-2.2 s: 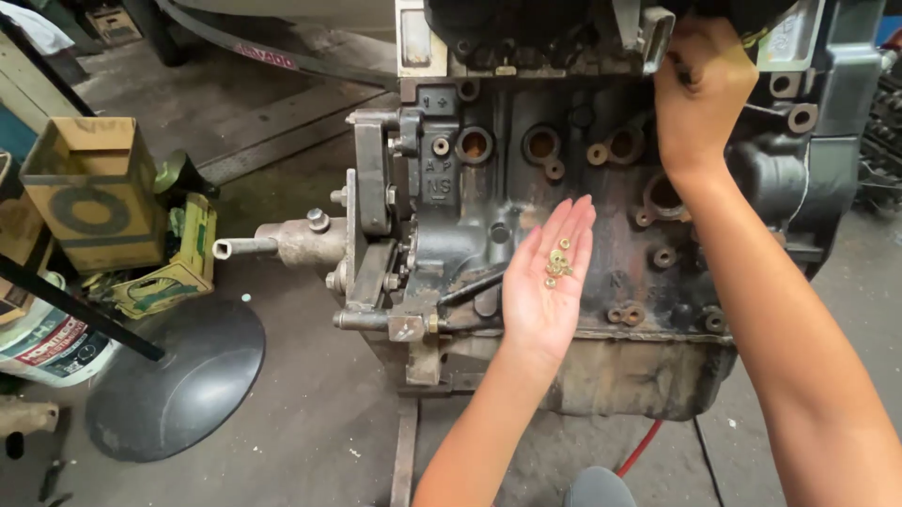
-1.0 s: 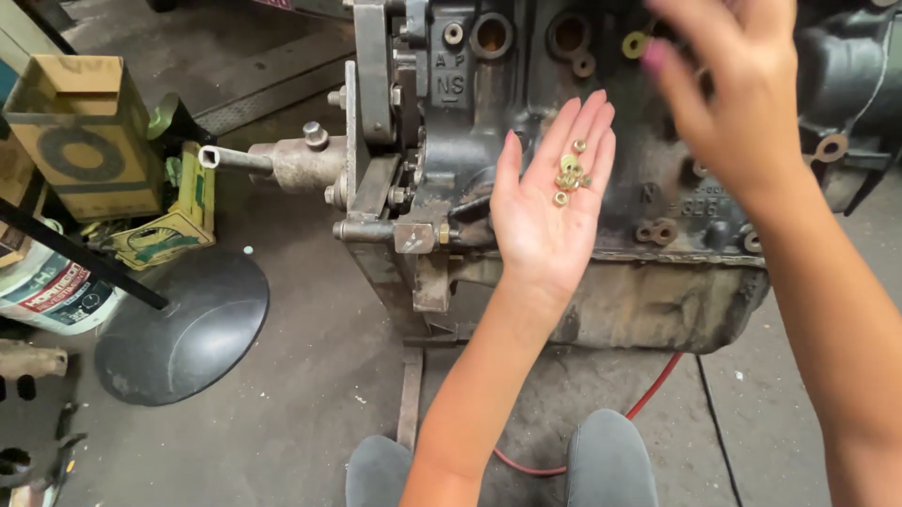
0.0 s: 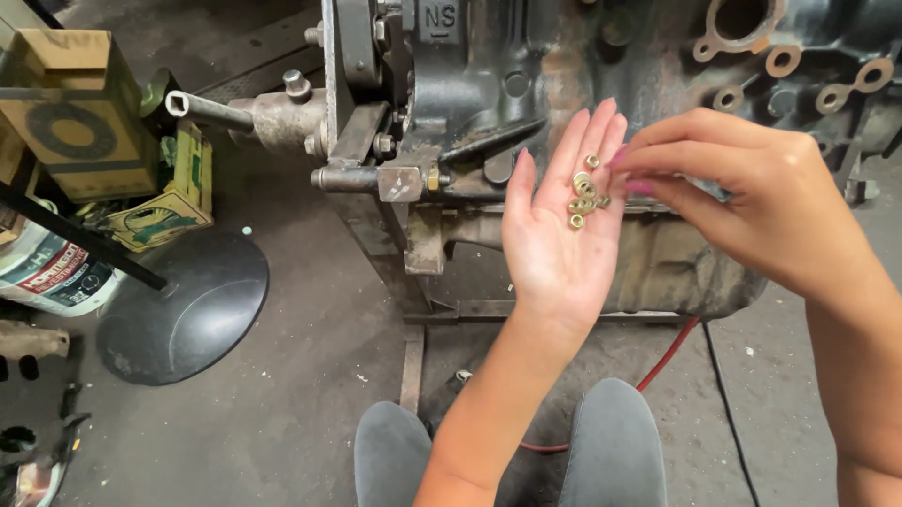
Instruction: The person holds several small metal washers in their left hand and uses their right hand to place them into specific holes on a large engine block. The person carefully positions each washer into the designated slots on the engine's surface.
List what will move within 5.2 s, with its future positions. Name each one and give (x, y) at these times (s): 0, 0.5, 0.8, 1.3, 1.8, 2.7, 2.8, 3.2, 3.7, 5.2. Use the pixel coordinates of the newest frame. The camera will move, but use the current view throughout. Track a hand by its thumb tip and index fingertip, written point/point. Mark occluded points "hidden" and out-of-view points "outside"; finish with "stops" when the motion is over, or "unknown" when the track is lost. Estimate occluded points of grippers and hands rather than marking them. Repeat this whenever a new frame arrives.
handful of small brass washers and nuts: (585, 196) (576, 229) (582, 228) (574, 220) (578, 243) (607, 19) outside (476, 182) (438, 36) outside
left hand: (529, 151)/(588, 115) (523, 177)/(573, 137) (541, 173)/(586, 140) (534, 168)/(583, 138) (548, 188)/(596, 158) outside outside outside outside outside
right hand: (638, 185)/(617, 171) (599, 210)/(569, 206) (604, 209)/(570, 214) (589, 211)/(573, 201) (591, 234)/(572, 224) outside outside outside outside outside

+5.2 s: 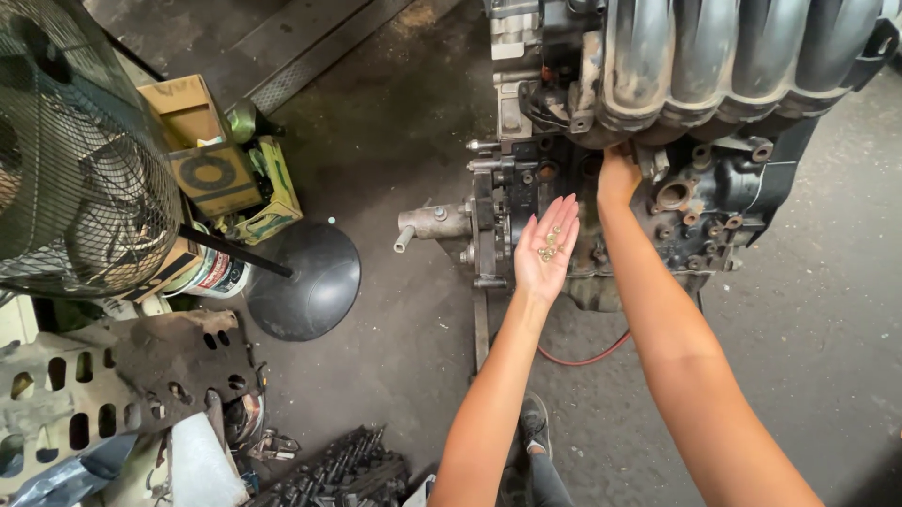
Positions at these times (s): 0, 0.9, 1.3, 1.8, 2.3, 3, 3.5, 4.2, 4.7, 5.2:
handful of small brass washers and nuts: (550, 246) (534, 259) (521, 264) (499, 258) (473, 216) (455, 208) (438, 206) (440, 195) (461, 193) (455, 196)
small brass washer: hidden (540, 247) (524, 249) hidden hidden (537, 130) (533, 120) hidden hidden hidden
left hand: (534, 216)/(559, 200) (508, 221)/(549, 207) (488, 224)/(540, 210) (476, 208)/(522, 203) (468, 173)/(505, 170) (452, 170)/(485, 169) (435, 170)/(467, 169) (435, 155)/(470, 154) (452, 148)/(496, 150) (450, 148)/(496, 154)
right hand: (613, 144)/(611, 153) (551, 247)/(551, 234) (532, 256)/(524, 250) (507, 245)/(510, 246) (477, 203)/(479, 202) (531, 130)/(544, 128) (530, 121)/(540, 122) (527, 120)/(540, 121) (455, 174)/(449, 164) (469, 194)/(471, 191)

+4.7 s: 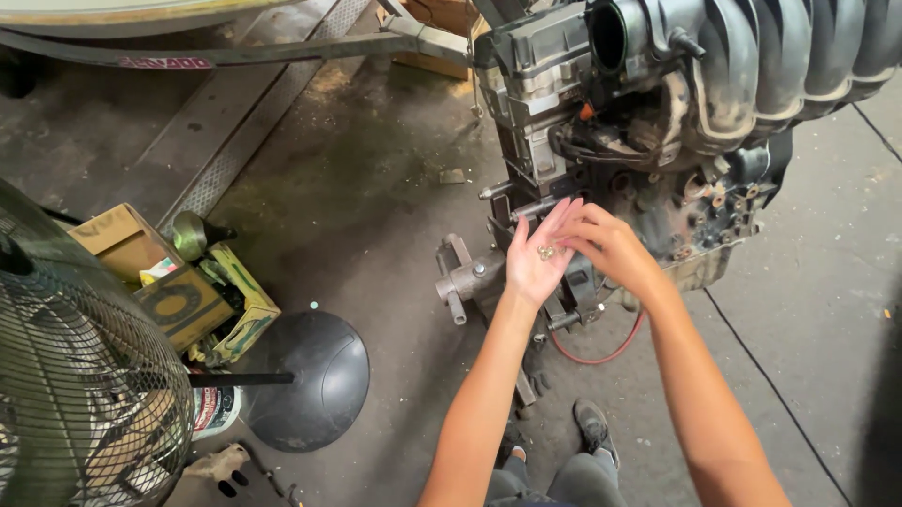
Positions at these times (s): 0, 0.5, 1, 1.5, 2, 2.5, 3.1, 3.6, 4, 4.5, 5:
handful of small brass washers and nuts: (545, 252) (552, 258) (547, 253) (530, 252) (537, 251) (505, 249) (479, 245) (488, 242) stops
small brass nut: hidden hidden hidden (526, 248) (553, 189) (558, 136) stops
left hand: (523, 211)/(567, 200) (534, 213)/(579, 205) (532, 215)/(567, 205) (517, 212)/(549, 202) (519, 211)/(552, 200) (485, 218)/(517, 204) (458, 216)/(489, 201) (466, 212)/(497, 197) stops
right hand: (561, 239)/(554, 232) (562, 251)/(565, 248) (553, 242)/(552, 238) (532, 249)/(531, 245) (554, 194)/(557, 190) (561, 136)/(562, 148) (541, 144)/(555, 136) (541, 157)/(560, 131) (547, 148)/(557, 127) (553, 143)/(562, 131) (556, 141)/(558, 132)

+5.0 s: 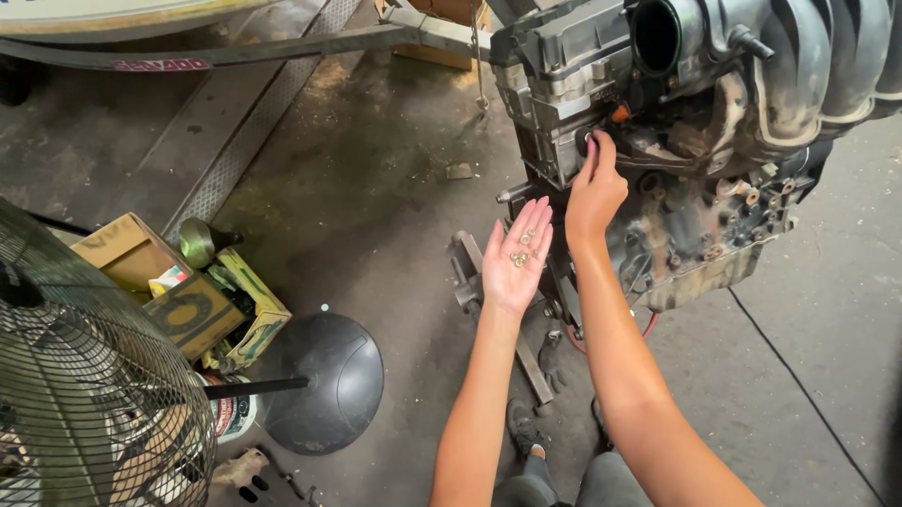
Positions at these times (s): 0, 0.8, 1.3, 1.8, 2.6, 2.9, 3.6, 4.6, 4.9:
handful of small brass washers and nuts: (521, 253) (526, 252) (559, 298) (738, 385) outside outside outside outside outside
left hand: (498, 221)/(531, 203) (502, 219)/(536, 201) (545, 261)/(577, 244) (704, 349)/(743, 317) (886, 415)/outside (868, 348)/outside (894, 225)/outside outside outside
right hand: (591, 144)/(593, 134) (578, 156)/(588, 139) (631, 291)/(629, 275) (834, 407)/(832, 395) outside outside outside outside outside

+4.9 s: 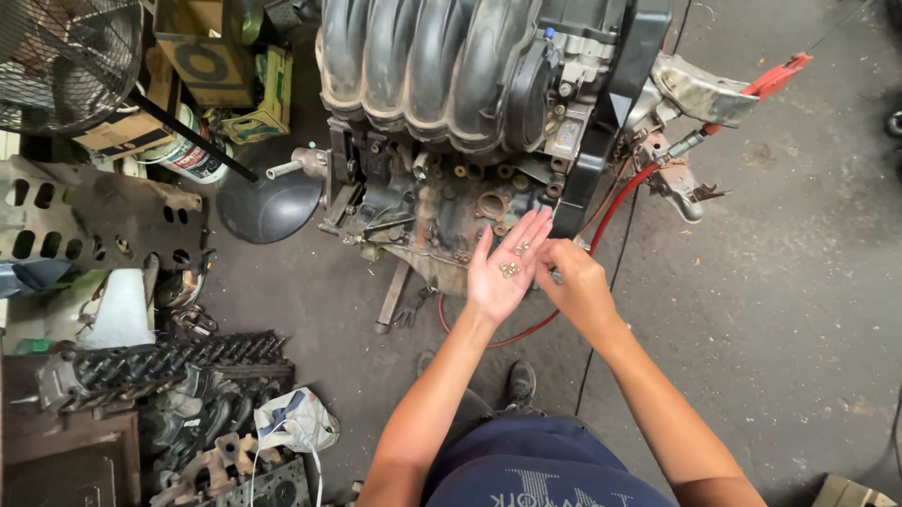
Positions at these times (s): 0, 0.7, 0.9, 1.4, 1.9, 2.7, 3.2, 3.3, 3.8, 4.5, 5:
handful of small brass washers and nuts: (512, 265) (478, 259) (469, 259) (468, 253) (479, 233) (476, 242) (449, 248) (447, 249) (442, 252) (447, 248) (450, 245)
small brass washer: (543, 259) (560, 119) (554, 110) (553, 107) hidden hidden hidden hidden hidden hidden hidden
small brass nut: hidden hidden hidden hidden hidden (501, 202) (540, 158) hidden hidden hidden hidden
left hand: (489, 225)/(535, 210) (456, 223)/(497, 209) (447, 223)/(488, 210) (446, 217)/(488, 203) (455, 196)/(498, 183) (454, 203)/(499, 192) (427, 212)/(470, 200) (425, 212)/(468, 201) (422, 214)/(466, 203) (425, 209)/(469, 198) (428, 208)/(473, 196)
right hand: (533, 263)/(539, 264) (564, 129)/(563, 116) (558, 116)/(557, 106) (558, 112)/(554, 104) (561, 136)/(562, 123) (501, 208)/(501, 200) (537, 158)/(537, 150) (539, 156)/(537, 148) (537, 152)/(533, 154) (536, 155)/(535, 157) (536, 153)/(533, 150)

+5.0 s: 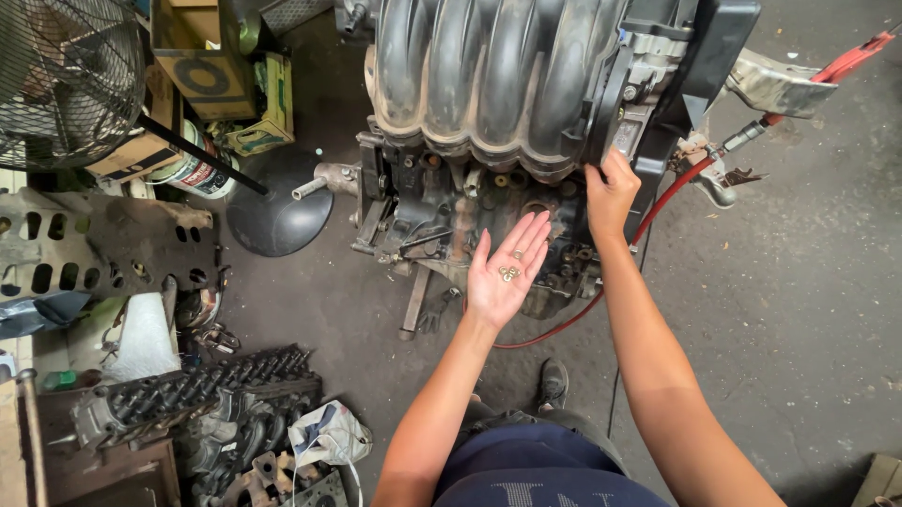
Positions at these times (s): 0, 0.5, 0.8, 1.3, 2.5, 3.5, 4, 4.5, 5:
small brass nut: hidden (589, 199) (586, 180) hidden hidden hidden hidden hidden hidden
right hand: (589, 160)/(588, 157) (595, 195)/(590, 192) (587, 183)/(593, 174) (591, 156)/(589, 153) (587, 158)/(592, 164) (582, 159)/(589, 153) (588, 162)/(594, 149) (585, 163)/(591, 152) (582, 167)/(583, 167)

